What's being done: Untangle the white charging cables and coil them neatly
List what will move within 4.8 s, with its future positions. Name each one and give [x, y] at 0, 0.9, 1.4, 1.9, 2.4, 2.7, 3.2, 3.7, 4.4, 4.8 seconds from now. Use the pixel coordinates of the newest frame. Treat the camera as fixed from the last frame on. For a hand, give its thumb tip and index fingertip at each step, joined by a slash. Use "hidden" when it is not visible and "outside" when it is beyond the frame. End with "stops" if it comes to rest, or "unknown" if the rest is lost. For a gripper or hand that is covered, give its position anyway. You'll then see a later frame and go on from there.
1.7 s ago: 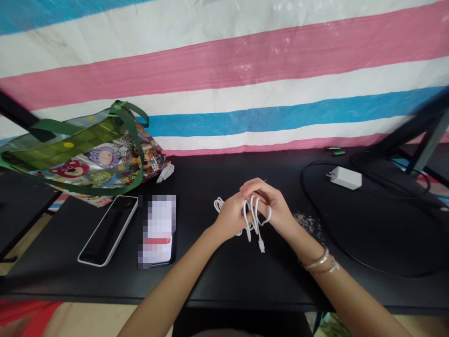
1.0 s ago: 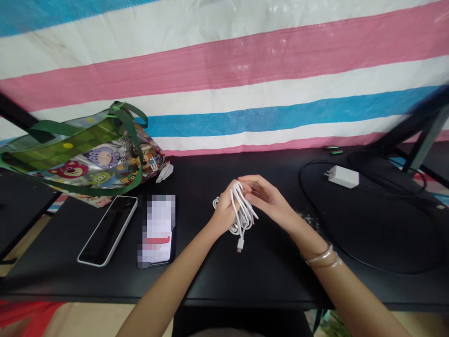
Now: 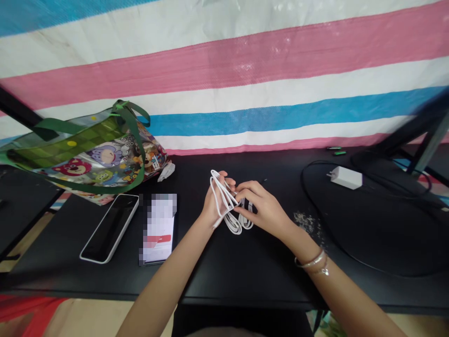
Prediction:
white charging cable: [223, 192] [220, 193] [226, 192] [227, 196] [228, 197] [223, 194] [222, 196] [224, 197] [222, 196] [232, 200]
left hand: [225, 171]/[227, 175] [219, 175]/[222, 165] [231, 171]/[232, 166] [239, 177]/[239, 170] [237, 176]/[237, 177] [225, 168]/[228, 169] [222, 171]/[228, 166] [224, 171]/[226, 164] [226, 170]/[233, 166] [243, 180]/[250, 181]
right hand: [234, 204]/[235, 206] [238, 199]/[238, 196] [245, 192]/[245, 188] [242, 197]/[236, 191] [246, 196]/[237, 200] [245, 205]/[227, 201] [235, 211]/[226, 200] [241, 205]/[226, 203] [245, 205]/[229, 205] [238, 204]/[237, 205]

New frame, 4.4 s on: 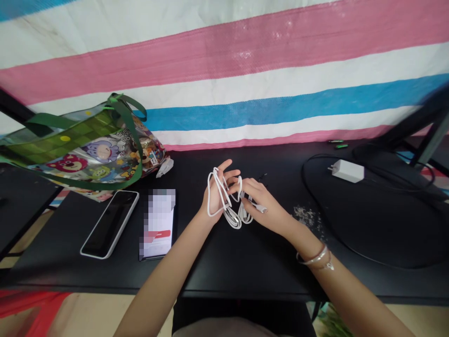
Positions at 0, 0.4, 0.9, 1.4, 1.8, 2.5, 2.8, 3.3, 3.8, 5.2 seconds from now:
white charging cable: [220, 191] [230, 195] [243, 198] [248, 198] [248, 200] [245, 201] [250, 200] [251, 202] [251, 204] [268, 190]
left hand: [225, 164]/[231, 160] [241, 174]/[249, 175] [246, 181]/[258, 175] [244, 184]/[255, 169] [241, 190]/[256, 176] [239, 193]/[255, 180] [243, 188]/[257, 181] [248, 185]/[259, 186] [246, 184]/[257, 183] [248, 191]/[255, 190]
right hand: [243, 199]/[228, 200] [237, 199]/[235, 199] [243, 191]/[241, 202] [248, 185]/[252, 203] [241, 193]/[240, 200] [235, 195]/[240, 206] [246, 185]/[250, 203] [250, 187]/[254, 209] [248, 186]/[252, 208] [281, 163]/[283, 188]

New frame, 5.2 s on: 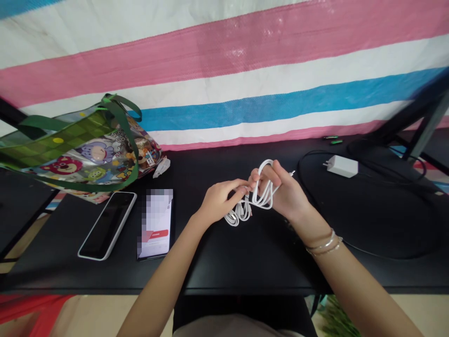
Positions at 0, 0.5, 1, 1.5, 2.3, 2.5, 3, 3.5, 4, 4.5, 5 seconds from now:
white charging cable: [263, 186] [267, 185] [270, 179] [258, 185] [258, 187] [256, 188] [251, 191] stops
left hand: [244, 189]/[251, 187] [245, 194]/[253, 189] [245, 192]/[253, 188] [245, 186]/[243, 177] [245, 186]/[247, 180] [244, 185]/[244, 174] stops
right hand: [274, 160]/[278, 185] [276, 154]/[282, 183] [279, 153]/[283, 178] [264, 162]/[264, 184] [260, 166]/[256, 186] [254, 169]/[250, 186] [246, 175]/[246, 191] [246, 176]/[245, 192] [245, 177]/[245, 192] stops

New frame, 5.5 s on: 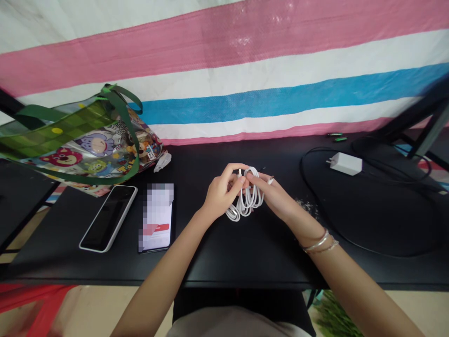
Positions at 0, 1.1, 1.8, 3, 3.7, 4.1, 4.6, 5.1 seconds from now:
left hand: [243, 179]/[247, 170] [242, 180]/[247, 171] [241, 179]/[247, 171] [241, 180]/[247, 172] [242, 178]/[246, 174] [242, 177]/[246, 173] [241, 173]/[242, 169] [239, 175]/[240, 162]
right hand: [243, 173]/[245, 187] [243, 175]/[246, 188] [241, 175]/[245, 188] [239, 179]/[244, 189] [235, 181]/[240, 191] [238, 178]/[241, 193] [244, 176]/[242, 191] [256, 164]/[261, 172]

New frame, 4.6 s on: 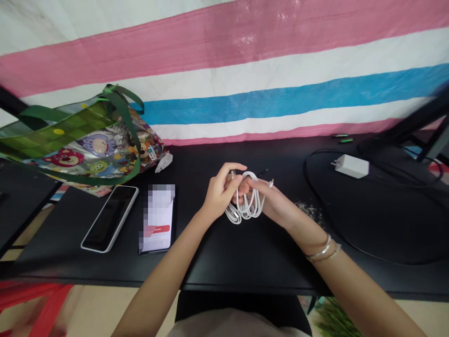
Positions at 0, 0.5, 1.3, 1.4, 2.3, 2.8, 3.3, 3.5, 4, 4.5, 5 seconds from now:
white charging cable: [251, 195] [261, 187] [259, 188] [259, 188] [256, 189] [254, 191] [253, 191] [253, 191] [252, 190] [261, 180] [257, 186]
left hand: [243, 175]/[244, 172] [241, 177]/[242, 165] [232, 174]/[242, 178] [229, 177]/[241, 178] [231, 183]/[244, 181] [232, 183]/[246, 183] [236, 184]/[249, 186] [236, 185]/[248, 187] [238, 186]/[250, 188] [255, 192]/[261, 192] [260, 205]/[259, 195]
right hand: [246, 179]/[243, 194] [258, 166]/[264, 175] [254, 170]/[262, 178] [253, 169]/[262, 177] [249, 172]/[254, 183] [246, 173]/[245, 186] [245, 174]/[244, 187] [246, 175]/[244, 186] [247, 173]/[242, 187] [262, 162]/[259, 174] [254, 167]/[252, 181]

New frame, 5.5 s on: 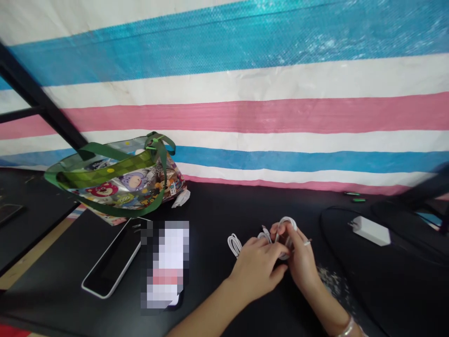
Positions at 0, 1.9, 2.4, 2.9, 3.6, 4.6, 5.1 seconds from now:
white charging cable: [286, 238] [275, 228] [278, 227] [281, 231] [281, 235] [280, 239] [279, 239]
right hand: [285, 223]/[281, 236] [268, 223]/[262, 233] [273, 219]/[266, 231] [282, 219]/[270, 233] [292, 218]/[274, 232] [296, 219]/[270, 219] [299, 216]/[270, 224]

